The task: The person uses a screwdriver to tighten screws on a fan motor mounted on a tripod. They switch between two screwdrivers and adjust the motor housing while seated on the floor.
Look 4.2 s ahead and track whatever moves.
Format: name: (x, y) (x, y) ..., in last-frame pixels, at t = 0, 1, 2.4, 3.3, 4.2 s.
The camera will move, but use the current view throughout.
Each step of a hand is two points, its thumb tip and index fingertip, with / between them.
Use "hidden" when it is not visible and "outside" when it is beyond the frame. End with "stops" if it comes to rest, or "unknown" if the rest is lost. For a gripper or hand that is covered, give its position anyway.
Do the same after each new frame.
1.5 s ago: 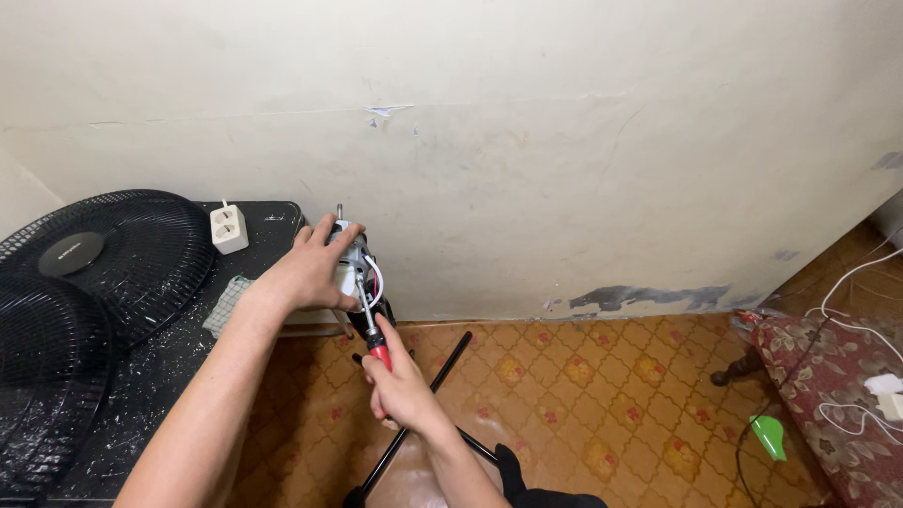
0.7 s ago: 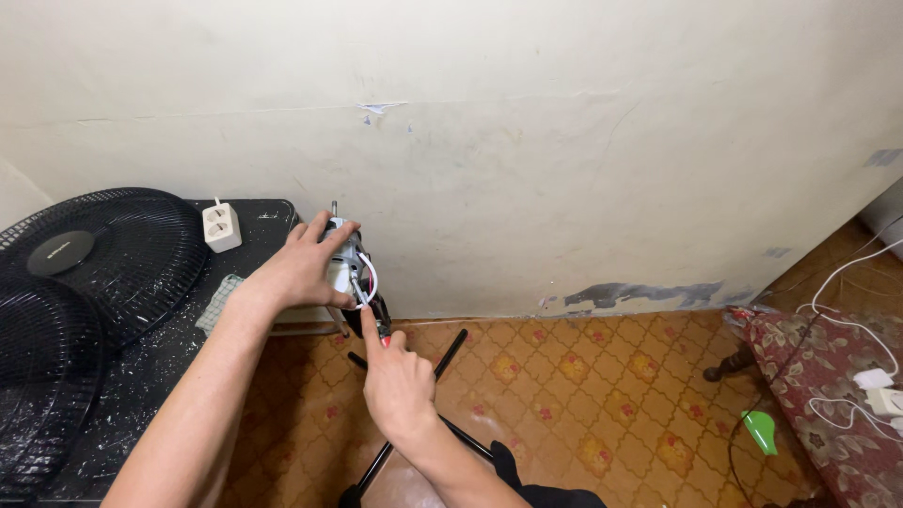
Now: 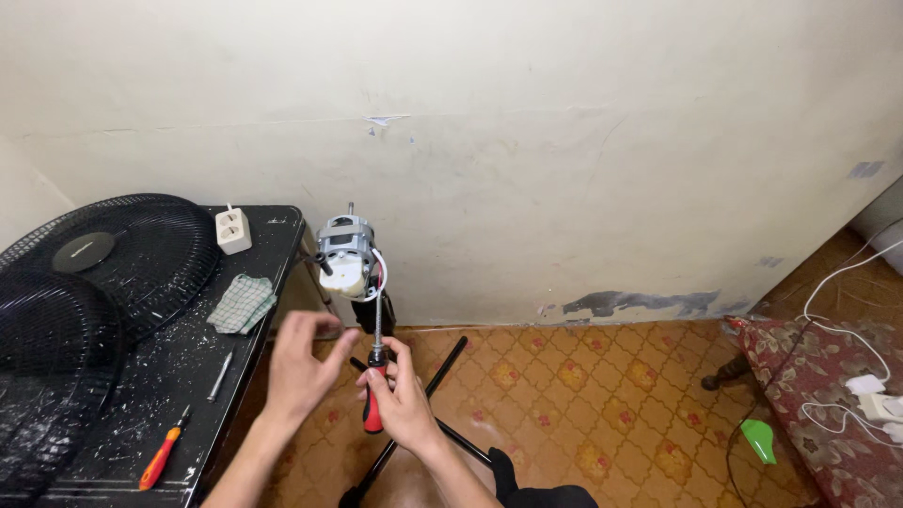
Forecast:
red and black screwdriver: (375, 373) (179, 401) (170, 364) (177, 371) (177, 371)
orange and yellow screwdriver: (162, 454) (162, 454) (162, 454) (151, 440) (405, 351)
fan motor on black stand: (347, 258) (347, 258) (369, 249) (372, 259) (357, 262)
left hand: (354, 337)/(332, 323) (183, 408)/(173, 392) (173, 369)/(153, 360) (160, 442)/(144, 440) (395, 351)/(392, 341)
right hand: (371, 373)/(381, 339) (376, 329)/(395, 297) (377, 309)/(389, 277) (379, 319)/(386, 287) (411, 365)/(395, 360)

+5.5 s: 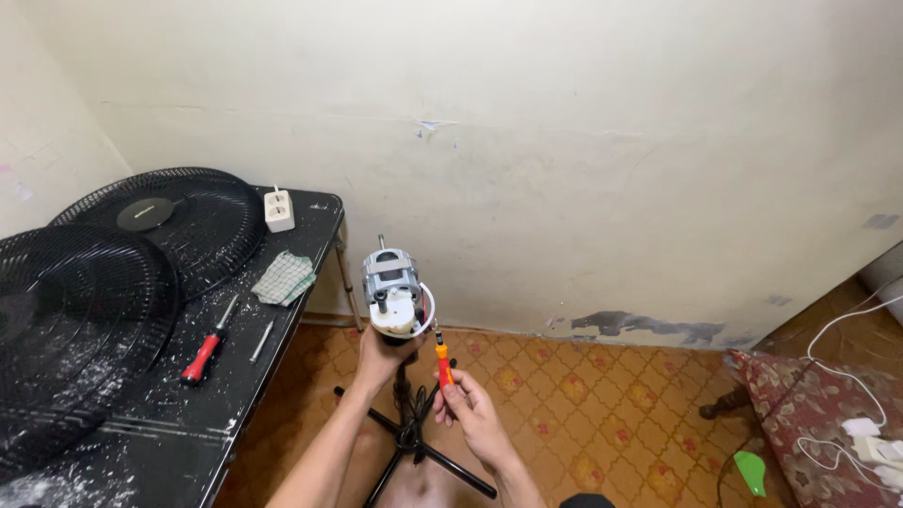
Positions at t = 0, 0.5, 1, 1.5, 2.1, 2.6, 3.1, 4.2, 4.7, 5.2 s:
orange and yellow screwdriver: (444, 368) (456, 368) (438, 362) (427, 361) (425, 355) (416, 327) (415, 317) (414, 310) (403, 317) (409, 333)
fan motor on black stand: (392, 289) (370, 302) (371, 297) (372, 297) (385, 286) (384, 275) stops
left hand: (423, 339)/(407, 315) (390, 358)/(345, 354) (382, 341)/(384, 330) (375, 345)/(343, 345) (396, 330)/(380, 258) (396, 318)/(389, 256) (400, 315)/(395, 276) (395, 321)/(395, 272) (396, 320)/(403, 297) (398, 319)/(403, 302)
right hand: (448, 385)/(434, 376) (459, 392)/(449, 378) (444, 385)/(434, 371) (431, 385)/(425, 371) (434, 369)/(422, 360) (413, 330)/(418, 320) (409, 322)/(414, 313) (410, 329)/(404, 314) (399, 325)/(406, 298) (417, 339)/(406, 343)

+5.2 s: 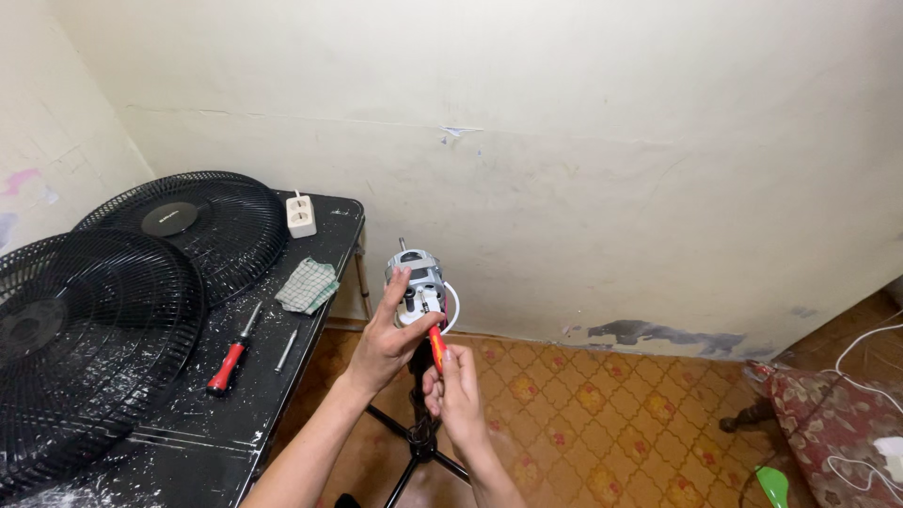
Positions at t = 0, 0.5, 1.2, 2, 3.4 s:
orange and yellow screwdriver: (437, 346) (436, 339) (490, 346) (488, 348) (483, 343)
fan motor on black stand: (416, 288) (408, 295) (439, 300) (446, 312) (441, 302)
left hand: (430, 332)/(438, 315) (431, 360)/(421, 333) (453, 371)/(429, 322) (446, 317)/(463, 295) (468, 342)/(486, 332)
right hand: (450, 353)/(438, 357) (443, 352)/(443, 348) (486, 355)/(491, 340) (492, 368)/(502, 342) (502, 362)/(505, 349)

